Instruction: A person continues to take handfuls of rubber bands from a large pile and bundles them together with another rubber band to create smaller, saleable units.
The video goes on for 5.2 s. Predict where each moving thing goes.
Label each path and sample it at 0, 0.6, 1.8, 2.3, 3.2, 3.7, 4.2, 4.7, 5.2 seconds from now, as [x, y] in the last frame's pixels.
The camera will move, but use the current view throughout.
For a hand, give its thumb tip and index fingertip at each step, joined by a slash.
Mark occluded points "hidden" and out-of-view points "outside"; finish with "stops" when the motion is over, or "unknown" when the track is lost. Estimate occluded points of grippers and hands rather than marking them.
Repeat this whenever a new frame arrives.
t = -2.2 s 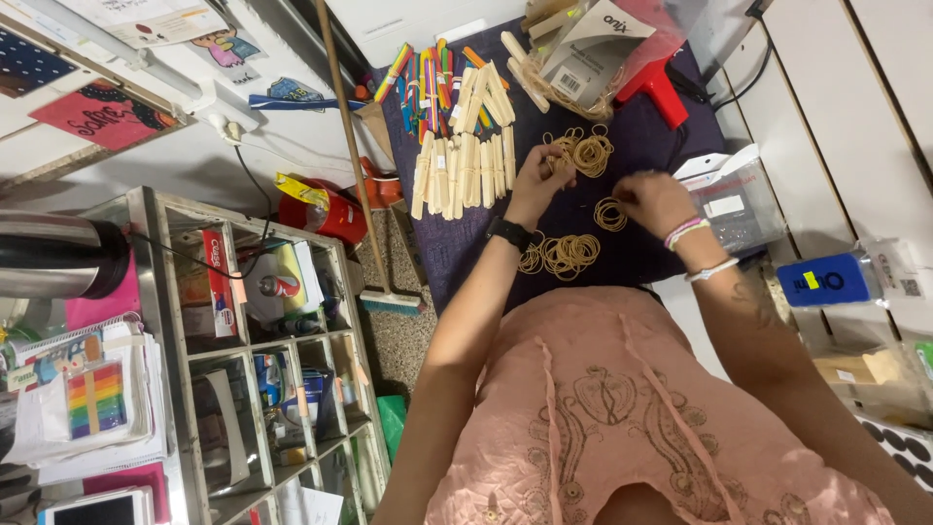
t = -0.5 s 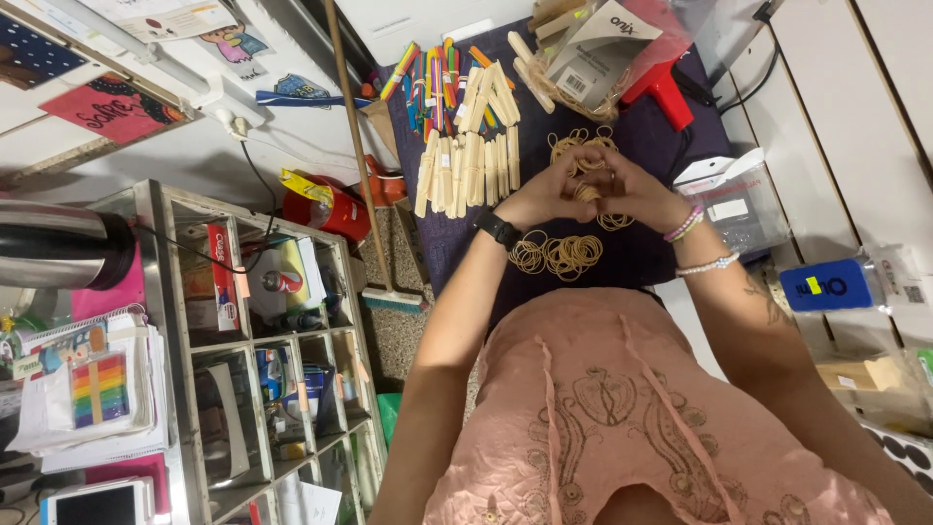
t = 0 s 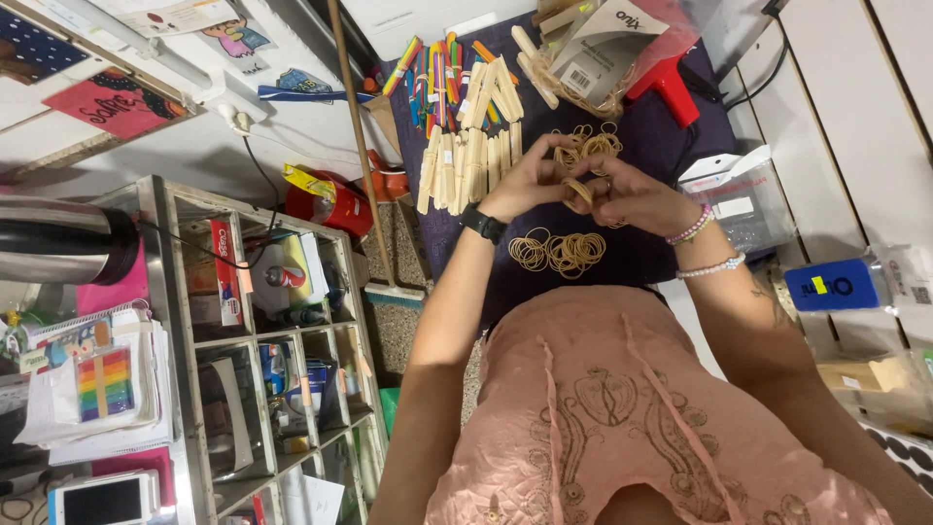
bundle of tan rubber bands: [580, 190] [582, 169] [592, 166] [589, 169] [582, 167] [577, 166] [582, 173] [581, 180] [582, 181]
left hand: [576, 193]/[576, 144] [584, 173]/[577, 163] [599, 181]/[597, 177] [585, 162]/[584, 162] [575, 160]/[576, 162] [574, 158]/[572, 160] [585, 178]/[569, 145] [582, 182]/[578, 158] [584, 182]/[578, 156]
right hand: [597, 215]/[571, 170] [613, 175]/[586, 147] [600, 162]/[589, 141] [600, 158]/[606, 135] [599, 158]/[587, 133] [583, 162]/[583, 153] [588, 155]/[585, 149] [581, 175]/[584, 149] [590, 172]/[591, 150]

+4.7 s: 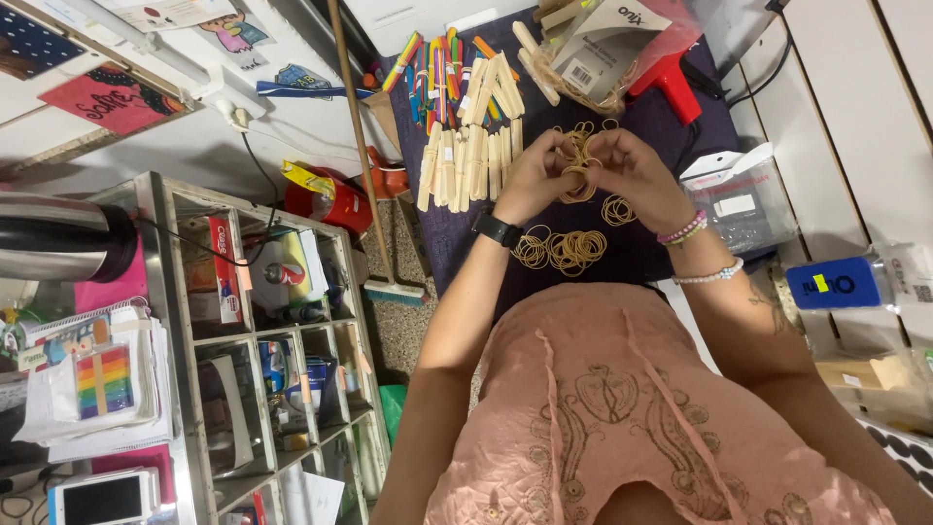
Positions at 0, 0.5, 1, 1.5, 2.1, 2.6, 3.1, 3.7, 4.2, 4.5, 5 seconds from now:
bundle of tan rubber bands: [579, 178] [580, 179] [585, 178] [585, 173] [579, 170] [579, 171] [578, 165] [582, 180] [556, 191] [573, 183] [587, 193]
left hand: [581, 180]/[576, 156] [582, 181]/[576, 154] [588, 182]/[599, 168] [587, 176]/[588, 168] [577, 159]/[582, 156] [583, 165]/[586, 165] [579, 168]/[575, 148] [575, 188]/[559, 177] [549, 198]/[532, 192] [568, 192]/[553, 183] [583, 200]/[577, 193]
right hand: [579, 173]/[583, 147] [588, 170]/[589, 148] [581, 173]/[586, 150] [595, 161]/[585, 144] [578, 166]/[586, 142] [586, 171]/[582, 149] [587, 165]/[595, 145] [687, 100]/[701, 117] [707, 81]/[719, 99] [632, 110]/[649, 124] [599, 159]/[596, 157]

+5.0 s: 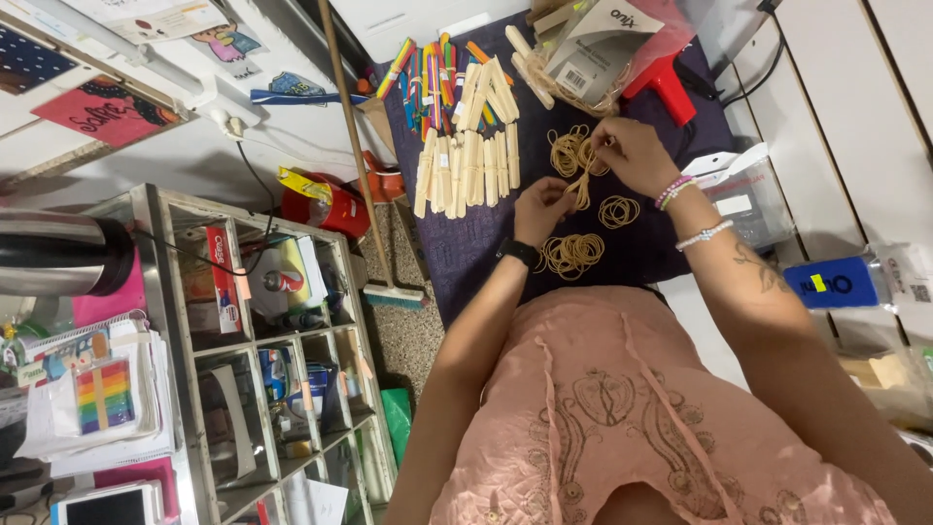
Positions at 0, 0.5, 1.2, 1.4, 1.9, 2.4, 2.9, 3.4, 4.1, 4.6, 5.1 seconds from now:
bundle of tan rubber bands: [580, 188] [589, 160] [589, 151] [589, 151] [589, 151] hidden hidden hidden hidden hidden hidden
small bunch of loose tan rubber bands: [618, 211] [618, 211] [618, 211] [618, 211] [618, 211] [618, 211] [618, 211] [618, 211] [618, 211] [615, 202] [608, 192]
left hand: [577, 195]/[571, 188] [560, 180]/[546, 169] [524, 201]/[528, 195] [547, 198]/[551, 192] [592, 186]/[596, 184] [614, 191]/[618, 179] [540, 171]/[540, 158] [579, 189]/[563, 157] [552, 198]/[555, 179] [550, 196]/[553, 179] [555, 184]/[554, 174]
right hand: [592, 153]/[589, 152] [606, 140]/[598, 127] [639, 196]/[639, 183] [631, 204]/[631, 188] [631, 201]/[634, 196] [623, 192]/[622, 186] [608, 171]/[606, 167] [587, 170]/[583, 165] [625, 206]/[622, 187] [621, 199]/[623, 195] [621, 186]/[622, 180]

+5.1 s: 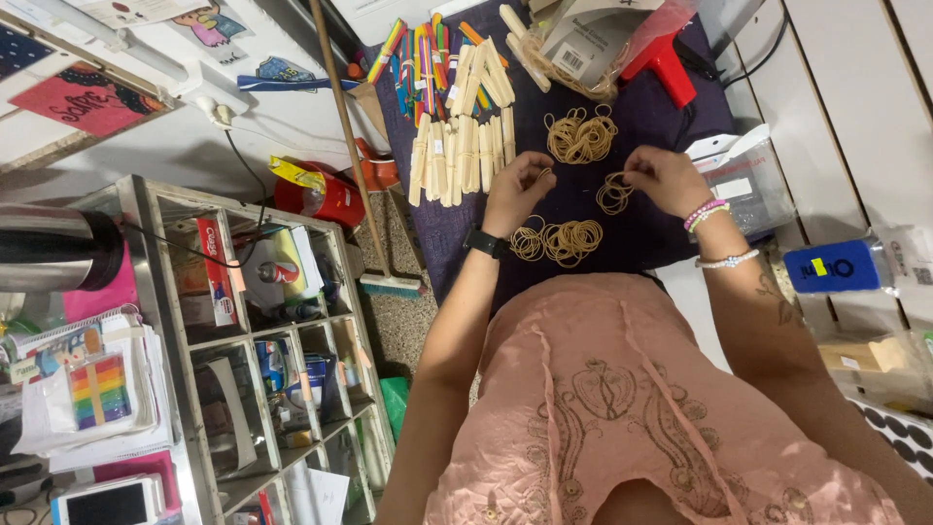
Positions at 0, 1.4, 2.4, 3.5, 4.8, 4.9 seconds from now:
small bunch of loose tan rubber bands: [614, 193] [605, 195] [607, 158] [552, 138] stops
left hand: [554, 177]/[553, 166] [531, 153]/[520, 133] [513, 142]/[528, 131] [539, 139]/[537, 119] [540, 145]/[543, 129] [550, 145]/[550, 129]
right hand: [622, 177]/[623, 171] [614, 192]/[611, 177] [597, 143]/[596, 140] [567, 124]/[564, 118] [562, 137]/[560, 131] [559, 136]/[554, 132]

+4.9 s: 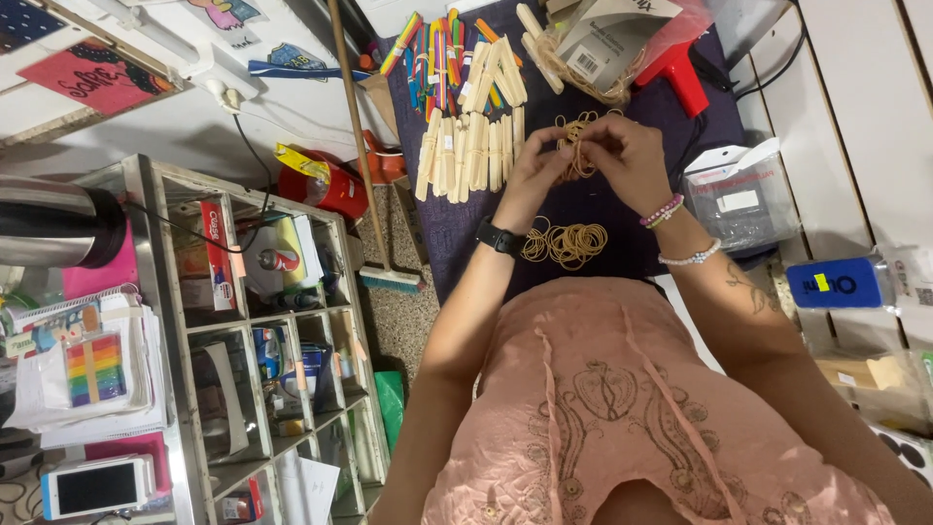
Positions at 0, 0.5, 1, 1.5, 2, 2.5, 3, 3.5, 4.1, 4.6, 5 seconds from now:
small bunch of loose tan rubber bands: [573, 147] [554, 141] [540, 137] [545, 146] [565, 159] [564, 152] [549, 160] [551, 180] [556, 174] stops
few tan rubber bands: hidden hidden [598, 233] [599, 201] [587, 160] hidden hidden hidden hidden hidden hidden
left hand: [568, 149]/[568, 133] [562, 138]/[553, 119] [555, 138]/[548, 121] [560, 144]/[556, 125] [587, 172]/[578, 142] [582, 169]/[575, 133] [564, 176]/[568, 138] [554, 198]/[563, 143] [552, 173]/[545, 124] [553, 167]/[537, 142] [550, 162]/[539, 138]
right hand: [578, 141]/[574, 136] [582, 146]/[581, 144] [595, 225]/[593, 218] [602, 191]/[600, 184] [593, 149]/[590, 147] [579, 148]/[574, 130] [571, 166]/[555, 127] [562, 195]/[541, 163] [568, 149]/[553, 147] [556, 171]/[546, 160] [557, 161]/[554, 154]

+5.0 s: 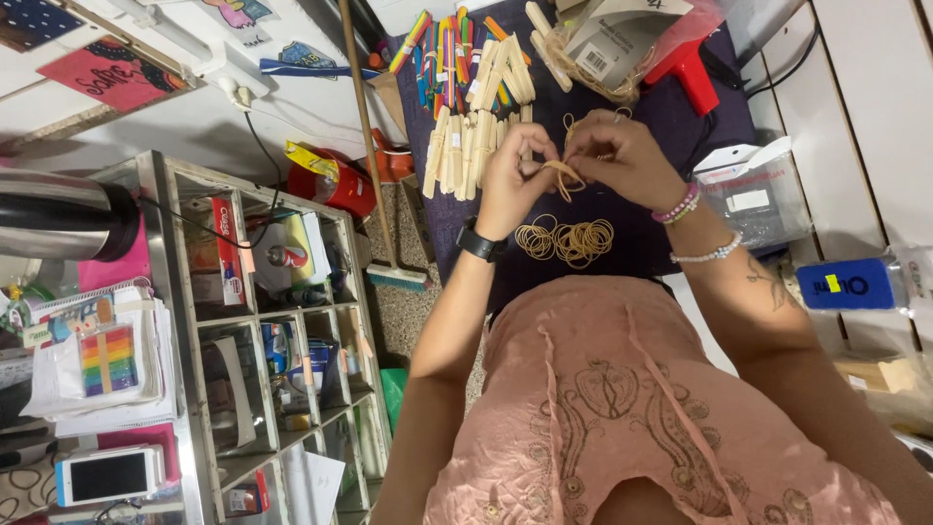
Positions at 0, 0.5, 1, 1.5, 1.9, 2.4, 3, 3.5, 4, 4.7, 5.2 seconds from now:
small bunch of loose tan rubber bands: [563, 175] [556, 164] [545, 154] [548, 154] [554, 154] [559, 158] [540, 146] [550, 147] [555, 149] [567, 150] [569, 153]
left hand: [557, 163]/[546, 139] [555, 164]/[543, 144] [545, 154]/[532, 141] [549, 154]/[535, 141] [555, 153]/[540, 139] [555, 152]/[544, 138] [552, 149]/[542, 143] [545, 141]/[544, 128] [554, 154]/[555, 105] [564, 152]/[558, 119] [569, 158]/[559, 129]
right hand: [564, 163]/[562, 155] [569, 153]/[574, 137] [575, 156]/[556, 154] [567, 158]/[562, 147] [576, 162]/[572, 140] [571, 181]/[569, 167] [603, 120]/[603, 120] [588, 145]/[585, 138] [583, 145]/[577, 143] [580, 154]/[576, 151] [570, 162]/[573, 139]

